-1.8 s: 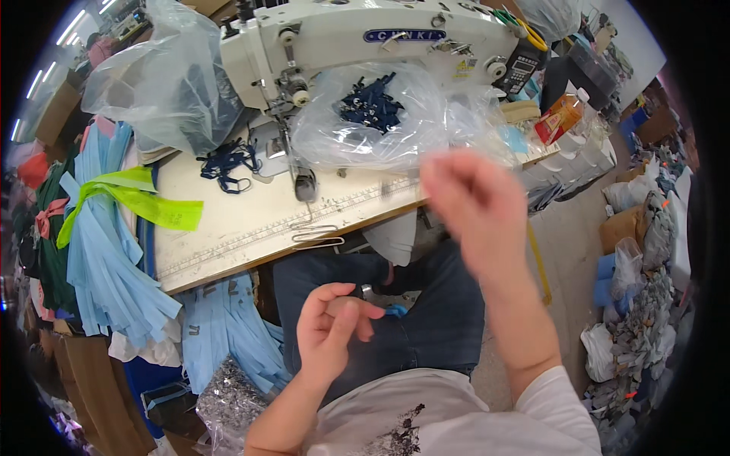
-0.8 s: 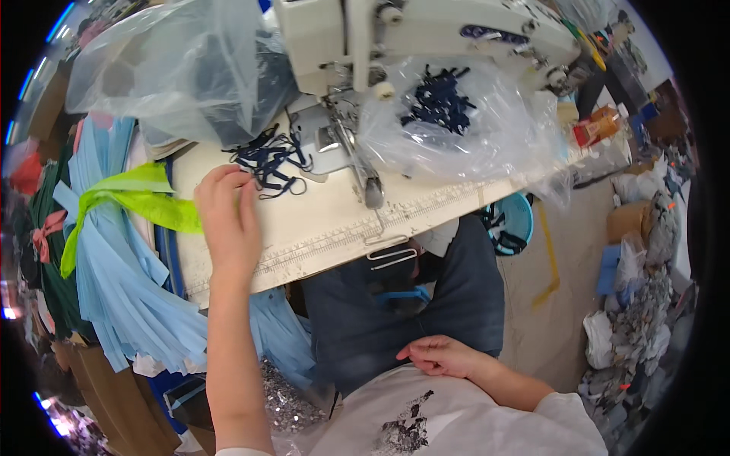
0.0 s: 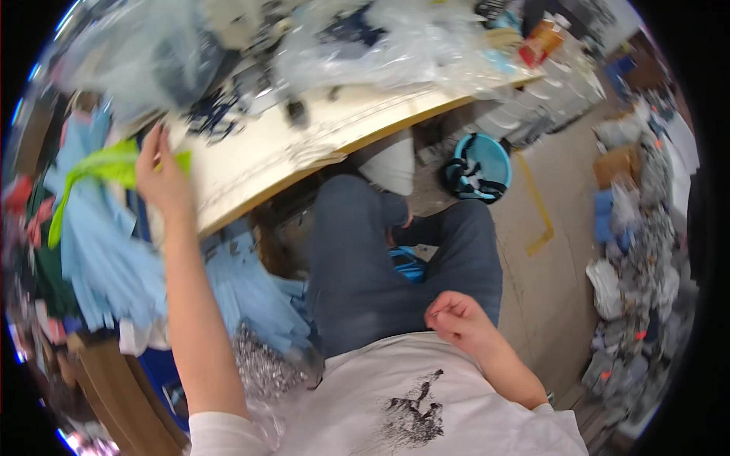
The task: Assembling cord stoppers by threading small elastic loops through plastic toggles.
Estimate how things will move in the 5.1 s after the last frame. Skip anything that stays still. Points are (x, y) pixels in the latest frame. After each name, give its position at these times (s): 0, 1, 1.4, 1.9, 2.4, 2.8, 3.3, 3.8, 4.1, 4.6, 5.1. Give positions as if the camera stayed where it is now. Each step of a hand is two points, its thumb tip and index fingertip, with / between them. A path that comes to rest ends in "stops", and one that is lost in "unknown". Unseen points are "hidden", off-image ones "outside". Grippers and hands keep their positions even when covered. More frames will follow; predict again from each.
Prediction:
navy elastic loop: (160, 123) (343, 205) (391, 253) (409, 270) (408, 278) (409, 281) (429, 282) (429, 276) (419, 280) (431, 272) (440, 269)
small metal toggle: hidden (450, 257) (443, 261) (445, 263) (441, 263) (447, 269) (442, 278) (432, 275) (429, 271) (421, 284) (437, 278)
left hand: (162, 136)/(157, 127) (346, 208)/(354, 192) (394, 258)/(388, 237) (418, 280)/(415, 263) (415, 282)/(418, 277) (413, 282)/(416, 278) (421, 285)/(423, 281) (420, 284)/(424, 275) (425, 285)/(425, 265) (419, 294)/(425, 277) (431, 297)/(432, 257)
right hand: (440, 315)/(435, 312) (462, 250)/(449, 250) (453, 260)/(441, 254) (453, 263)/(440, 257) (449, 263)/(434, 254) (453, 269)/(441, 256) (448, 281)/(441, 270) (438, 283)/(435, 271) (440, 274)/(432, 263) (447, 263)/(447, 249) (447, 265)/(446, 251)

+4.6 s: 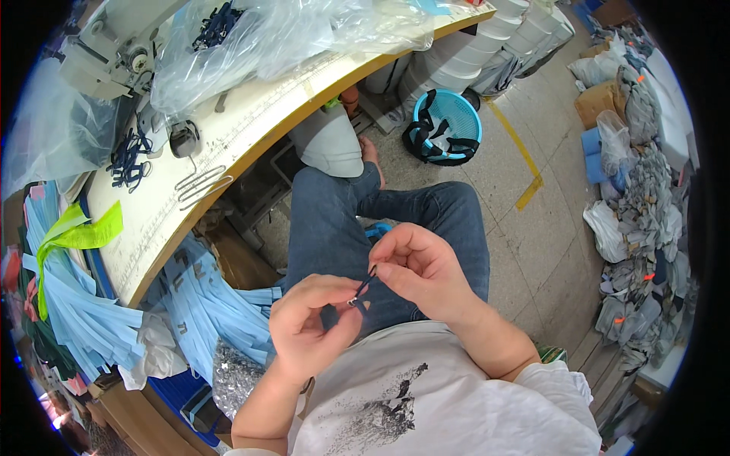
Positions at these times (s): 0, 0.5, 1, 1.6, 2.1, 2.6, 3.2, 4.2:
navy elastic loop: (364, 285) (374, 280) (367, 273) (367, 289) (361, 284) (364, 288) (351, 271) (353, 266)
small metal toggle: (352, 301) (371, 292) (360, 285) (361, 300) (346, 289) (349, 289) hidden (330, 274)
left hand: (357, 308)/(353, 294) (372, 311)/(358, 270) (366, 300)/(352, 270) (351, 328)/(365, 288) (354, 297)/(356, 277) (346, 290)/(356, 278) (340, 278)/(339, 266) (320, 280)/(330, 264)
right hand: (383, 271)/(380, 255) (382, 274)/(378, 258) (384, 264)/(384, 250) (384, 269)/(383, 253) (381, 291)/(377, 272) (379, 292)/(376, 271) (369, 280)/(375, 268) (377, 247)/(373, 254)

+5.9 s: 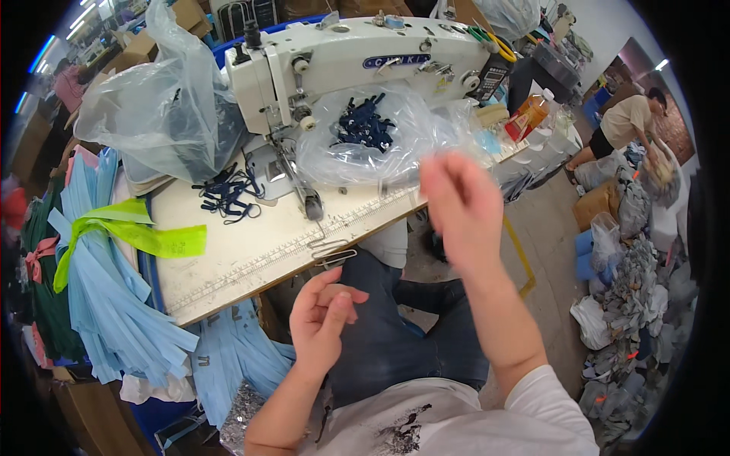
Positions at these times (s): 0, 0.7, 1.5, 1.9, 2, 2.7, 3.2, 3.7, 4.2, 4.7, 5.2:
navy elastic loop: hidden (243, 203) (409, 349) (410, 349) (409, 349) (412, 351) (413, 349) (417, 351) (422, 342) stops
small metal toggle: hidden hidden (431, 345) (435, 338) (436, 339) (433, 344) (430, 346) (427, 345) (418, 344) (414, 343) (408, 349)
handful of metal toggles: hidden (401, 386) hidden hidden hidden (456, 340) (462, 345) hidden hidden hidden (456, 341)
left hand: (345, 297)/(346, 279) (245, 207)/(239, 202) (400, 349)/(401, 345) (413, 353)/(418, 340) (414, 353)/(415, 340) (419, 356)/(421, 350) (418, 350)/(418, 348) (422, 357)/(425, 341) (415, 352)/(416, 341) (409, 352)/(416, 338) (409, 352)/(413, 340)
right hand: (425, 184)/(420, 178) (388, 371)/(380, 376) (438, 343)/(429, 344) (444, 332)/(436, 335) (443, 334)/(433, 336) (439, 348)/(434, 340) (431, 351)/(431, 339) (435, 348)/(432, 339) (438, 333)/(433, 327) (433, 352)/(435, 342) (428, 350)/(432, 336)

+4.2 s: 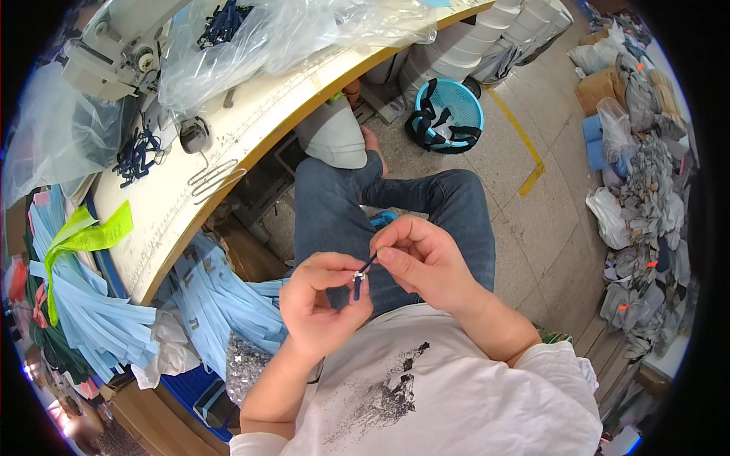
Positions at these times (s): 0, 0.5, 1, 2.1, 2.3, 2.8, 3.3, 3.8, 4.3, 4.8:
navy elastic loop: (364, 271) (361, 279) (365, 273) (367, 267) (367, 265) (372, 264) (359, 259) (355, 258) (354, 252) (356, 257)
small metal toggle: (359, 275) (357, 272) (351, 281) (356, 270) (355, 268) (363, 274) (347, 258) (345, 255) (349, 252) (341, 272)
left hand: (362, 284)/(350, 272) (357, 283)/(355, 267) (356, 283)/(353, 269) (362, 280)/(362, 258) (358, 275)/(357, 256) (361, 285)/(355, 275) (373, 278)/(347, 238) (357, 264)/(345, 236) (343, 257)/(342, 245) (348, 279)/(338, 265)
right hand: (385, 257)/(379, 248) (380, 285)/(376, 273) (376, 281)/(376, 261) (378, 277)/(378, 262) (380, 273)/(382, 261) (388, 240)/(385, 251) (380, 240)/(379, 245) (384, 238)/(384, 245) (376, 242)/(373, 246) (377, 229)/(375, 234)

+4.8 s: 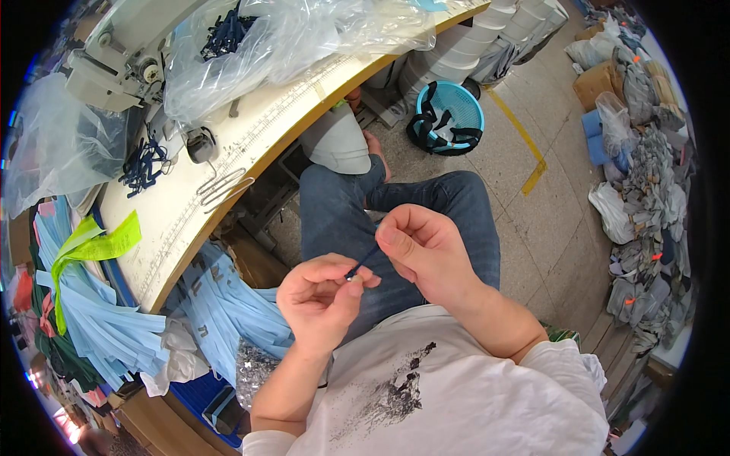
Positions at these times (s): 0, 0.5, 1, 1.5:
navy elastic loop: (364, 261) (348, 223) hidden hidden
small metal toggle: (349, 276) (332, 230) hidden hidden
left hand: (356, 282)/(346, 269) (321, 264)/(308, 252) (179, 217)/(175, 207) (150, 173)/(147, 169)
right hand: (383, 233)/(382, 238) (366, 203)/(366, 208) (350, 170)/(346, 180) (388, 301)/(383, 297)

